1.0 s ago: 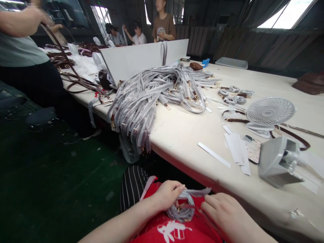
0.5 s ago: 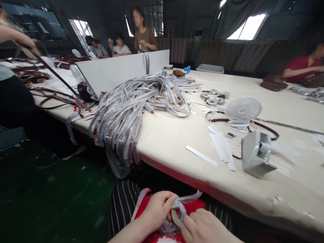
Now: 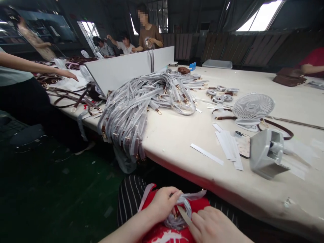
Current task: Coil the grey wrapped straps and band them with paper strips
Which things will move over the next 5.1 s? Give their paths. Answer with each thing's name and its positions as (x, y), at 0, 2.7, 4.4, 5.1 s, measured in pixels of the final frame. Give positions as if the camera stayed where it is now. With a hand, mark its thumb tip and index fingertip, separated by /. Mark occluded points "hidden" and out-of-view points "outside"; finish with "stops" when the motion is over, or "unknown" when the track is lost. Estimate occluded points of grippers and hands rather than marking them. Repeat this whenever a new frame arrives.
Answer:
grey wrapped strap: (178, 212) (170, 175) (198, 178) (181, 172)
white paper strip: (184, 215) (179, 180) (195, 186) (180, 177)
left hand: (182, 191)/(183, 201) (183, 180)/(183, 176) (197, 180)/(196, 173) (184, 176)/(181, 166)

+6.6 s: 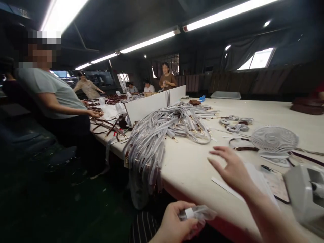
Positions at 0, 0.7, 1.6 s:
grey wrapped strap: (199, 215) (201, 215) (204, 233)
left hand: (201, 221)/(193, 208) (187, 203)/(189, 195) (195, 216)/(193, 188)

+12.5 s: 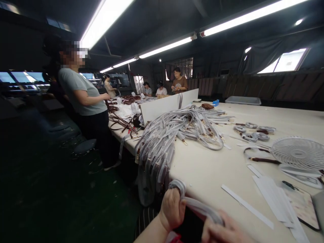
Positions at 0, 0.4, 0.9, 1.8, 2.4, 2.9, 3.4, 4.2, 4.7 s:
grey wrapped strap: (178, 188) (188, 202) (148, 175) (138, 172) (144, 168) (191, 200) (197, 212) (196, 203) (200, 209)
left hand: (186, 197)/(185, 194) (177, 180)/(187, 211) (134, 167)/(144, 181) (125, 165)/(133, 176) (136, 161)/(144, 163) (196, 209)/(193, 209) (190, 189)/(195, 214) (193, 185)/(196, 201) (197, 189)/(197, 198)

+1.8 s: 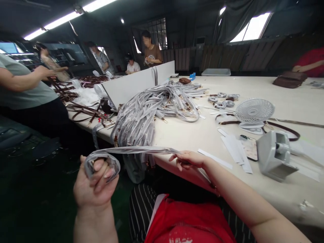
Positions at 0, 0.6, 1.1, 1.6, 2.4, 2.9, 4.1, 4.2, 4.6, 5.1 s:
grey wrapped strap: (105, 163) (115, 156) (169, 171) (176, 179) (176, 172) (179, 175) (184, 190) (185, 193) (184, 187) (185, 191)
left hand: (87, 159)/(96, 169) (104, 151)/(114, 151) (175, 176)/(174, 177) (169, 162)/(174, 181) (172, 158)/(176, 170) (175, 160)/(177, 167) (185, 171)/(181, 177) (190, 178)/(186, 180) (187, 170)/(186, 174) (189, 181)/(187, 182)

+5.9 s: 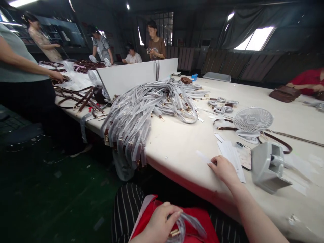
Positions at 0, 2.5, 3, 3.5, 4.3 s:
grey wrapped strap: (180, 227) hidden hidden (184, 225) (185, 231)
white paper strip: (207, 159) hidden hidden (184, 208) (185, 215)

